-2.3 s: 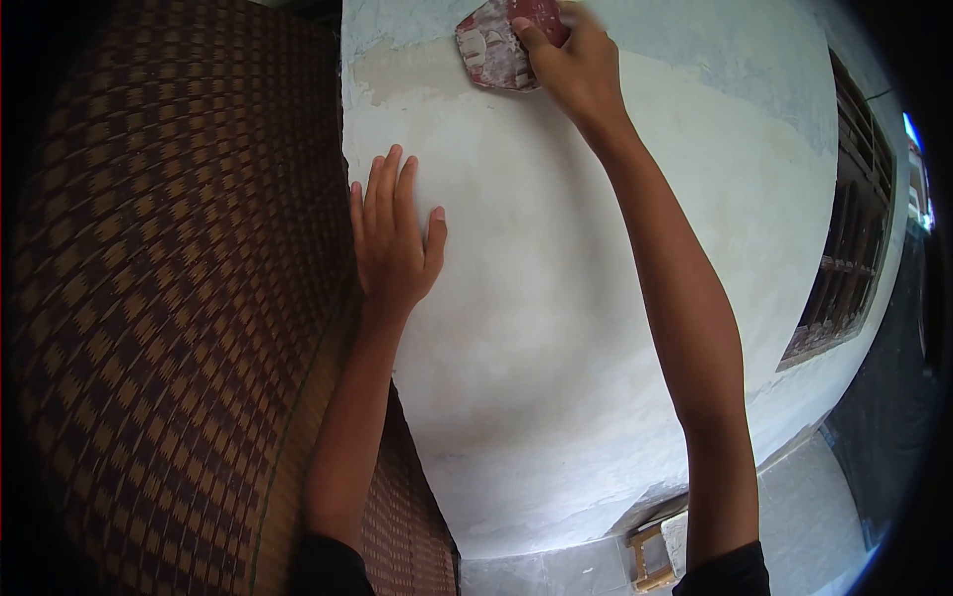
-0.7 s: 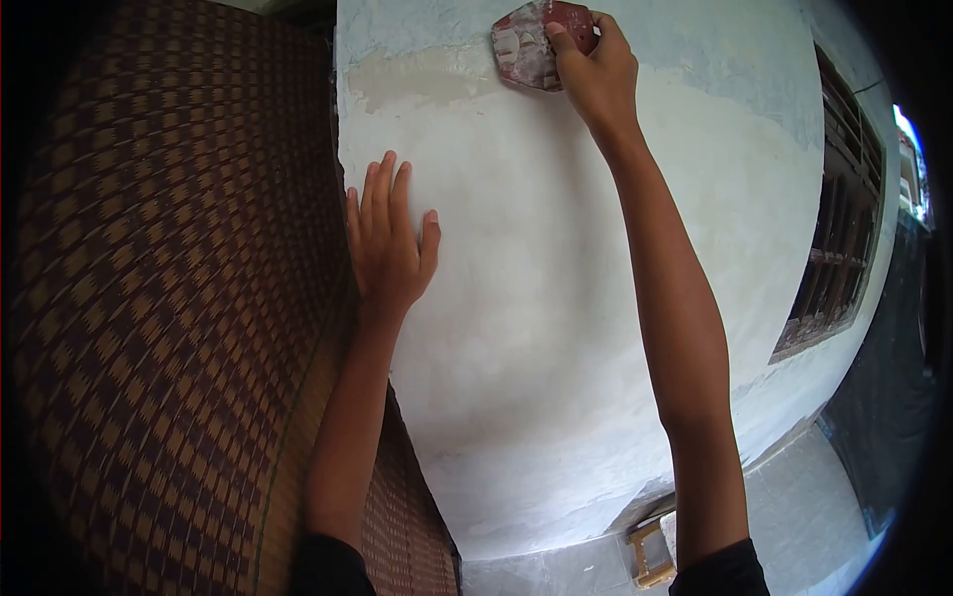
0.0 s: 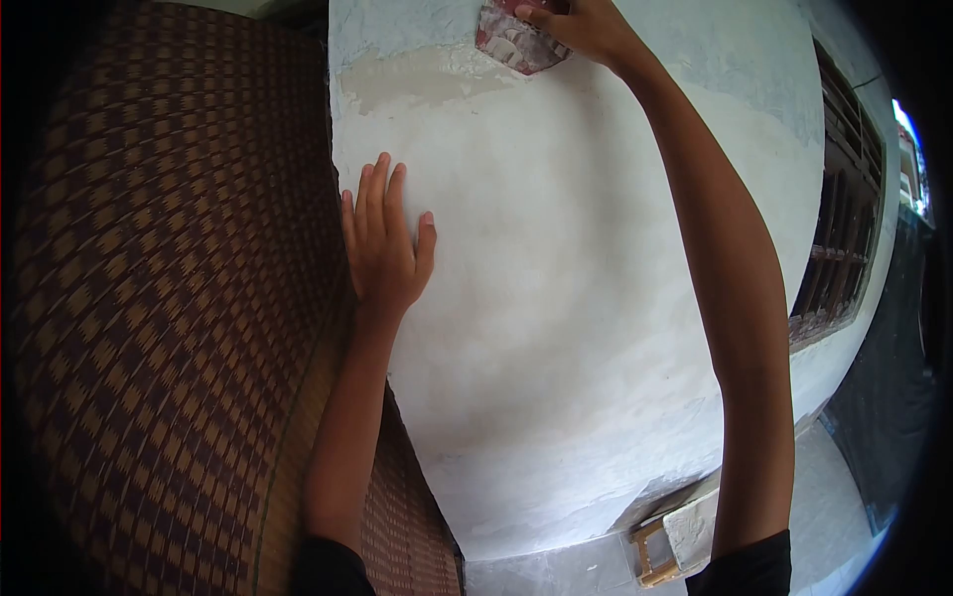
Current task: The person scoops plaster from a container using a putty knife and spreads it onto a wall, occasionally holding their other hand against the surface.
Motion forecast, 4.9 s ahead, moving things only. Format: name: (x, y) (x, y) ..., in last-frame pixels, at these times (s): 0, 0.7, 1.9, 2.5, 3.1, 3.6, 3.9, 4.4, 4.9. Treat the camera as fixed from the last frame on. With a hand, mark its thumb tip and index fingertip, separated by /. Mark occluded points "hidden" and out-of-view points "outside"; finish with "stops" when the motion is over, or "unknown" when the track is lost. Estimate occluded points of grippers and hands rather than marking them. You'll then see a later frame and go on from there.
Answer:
red plastic putty scraper: (523, 33) (532, 18) (540, 44) (520, 52) (498, 47) (493, 40) (525, 40) (567, 47) (532, 48)
right hand: (522, 4)/outside outside (550, 24)/(567, 23) (523, 33)/(547, 27) (516, 27)/(539, 20) (516, 21)/(537, 14) (533, 25)/(559, 21) (564, 30)/(586, 28) (556, 26)/(575, 23)

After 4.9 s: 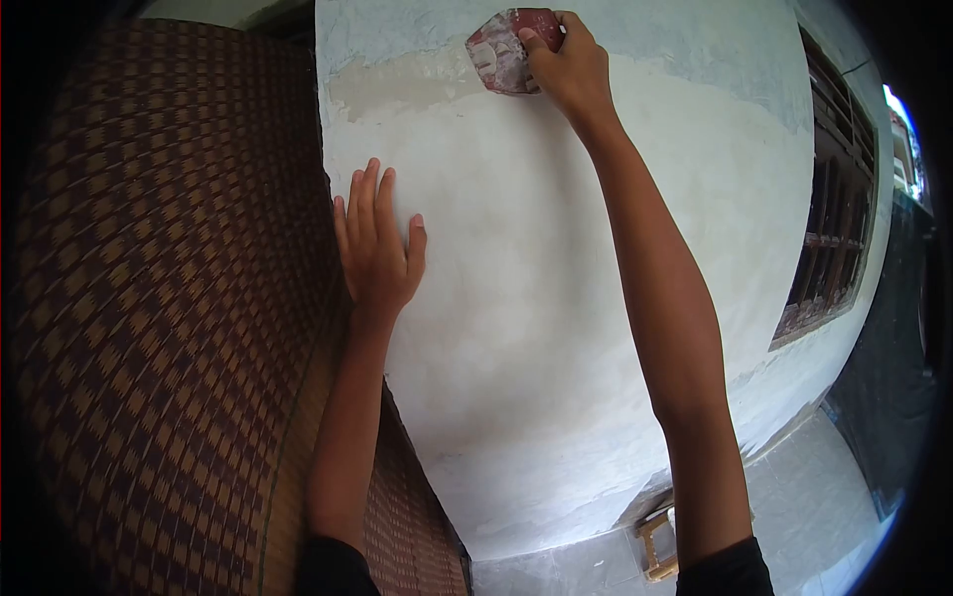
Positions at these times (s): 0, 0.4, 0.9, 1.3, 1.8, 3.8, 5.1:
red plastic putty scraper: (514, 49) (544, 44) (486, 47) (506, 48) (498, 42) (505, 47) (650, 164)
right hand: (536, 26)/(555, 23) (559, 26)/(575, 22) (499, 31)/(524, 20) (523, 32)/(543, 24) (499, 26)/(525, 18) (527, 33)/(553, 26) (670, 152)/(671, 152)

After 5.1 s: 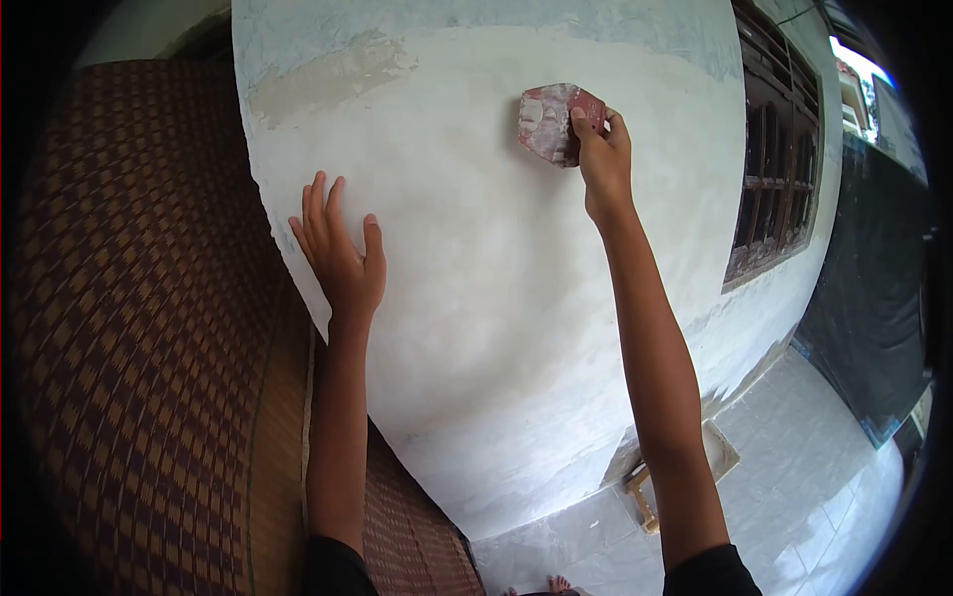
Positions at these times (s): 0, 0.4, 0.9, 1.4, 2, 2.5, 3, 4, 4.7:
red plastic putty scraper: (560, 124) (678, 272) (753, 405) (745, 452) (725, 464) (713, 462) (708, 464) (701, 466) (702, 473)
left hand: (367, 218)/(342, 179) (561, 298)/(568, 290) (665, 394)/(667, 396) (681, 443)/(682, 444) (665, 479)/(663, 479) stops
right hand: (577, 109)/(582, 110) (695, 260)/(692, 256) (764, 398)/(760, 397) (752, 446)/(751, 450) (729, 462)/(731, 460) (715, 461)/(716, 457) (711, 463)/(711, 459) (703, 464)/(701, 459) (705, 470)/(707, 465)

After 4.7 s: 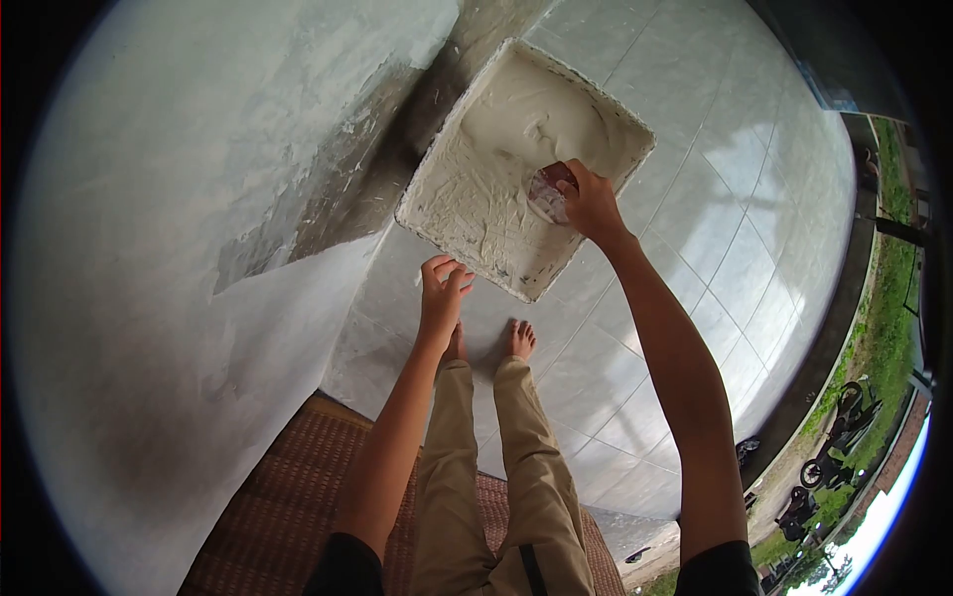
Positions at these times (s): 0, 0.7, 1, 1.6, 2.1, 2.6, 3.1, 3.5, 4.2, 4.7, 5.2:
red plastic putty scraper: (554, 194) (542, 224) (552, 211) hidden hidden hidden hidden hidden hidden hidden hidden
left hand: (460, 265)/(450, 257) (437, 259)/(440, 248) (391, 256)/(404, 240) unknown
right hand: (561, 184)/(562, 169) (553, 208)/(537, 200) (575, 210)/(566, 184) unknown

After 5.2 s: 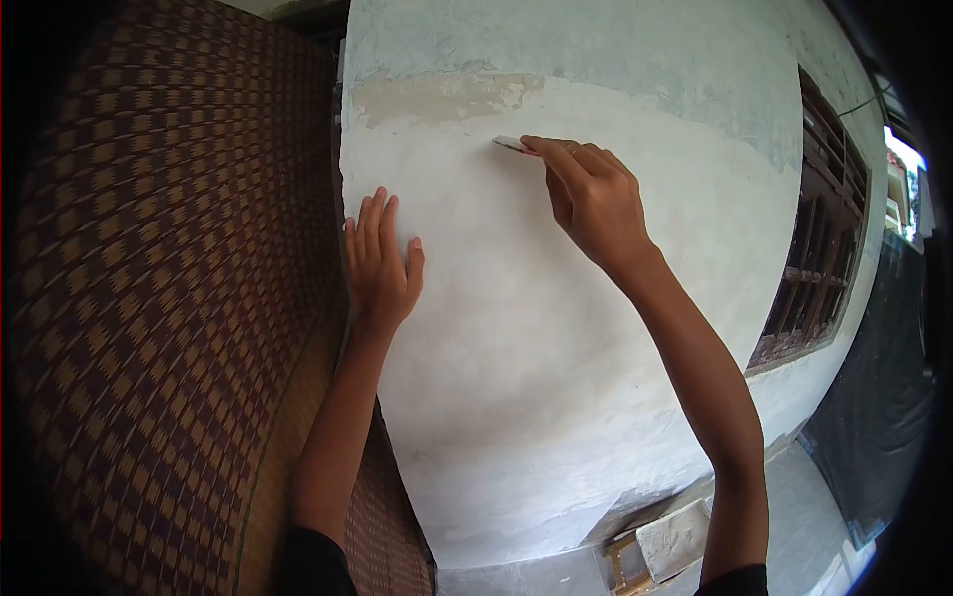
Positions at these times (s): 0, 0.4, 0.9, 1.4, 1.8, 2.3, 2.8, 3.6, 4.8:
red plastic putty scraper: (521, 146) (541, 83) (532, 89) (554, 81) (583, 94) (557, 88) (554, 98) (572, 97) (524, 87)
right hand: (551, 166)/(537, 149) (557, 78)/(555, 61) (538, 76)/(559, 54) (562, 71)/(585, 55) (588, 81)/(613, 70) (570, 82)/(597, 71) (570, 82)/(589, 64) (578, 83)/(598, 66) (548, 74)/(571, 57)

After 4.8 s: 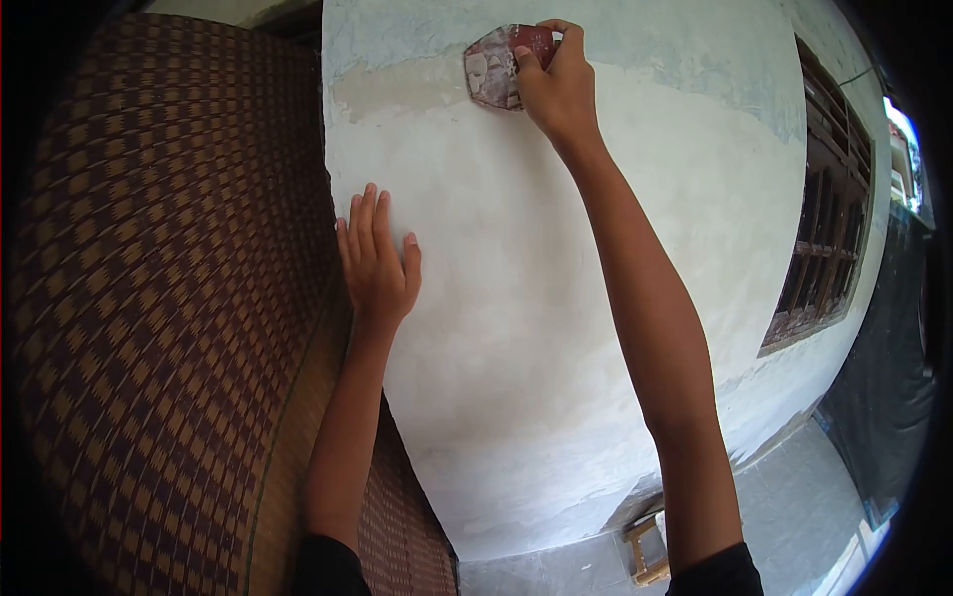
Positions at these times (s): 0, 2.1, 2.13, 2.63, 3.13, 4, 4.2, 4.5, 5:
red plastic putty scraper: (509, 66) (564, 66) (557, 60) (488, 69) (559, 55) (576, 69) (534, 67) (528, 74) (558, 64)
right hand: (533, 50)/(557, 31) (562, 51)/(582, 34) (566, 47)/(586, 31) (504, 52)/(524, 32) (562, 38)/(585, 26) (588, 52)/(610, 40) (562, 52)/(583, 34) stops

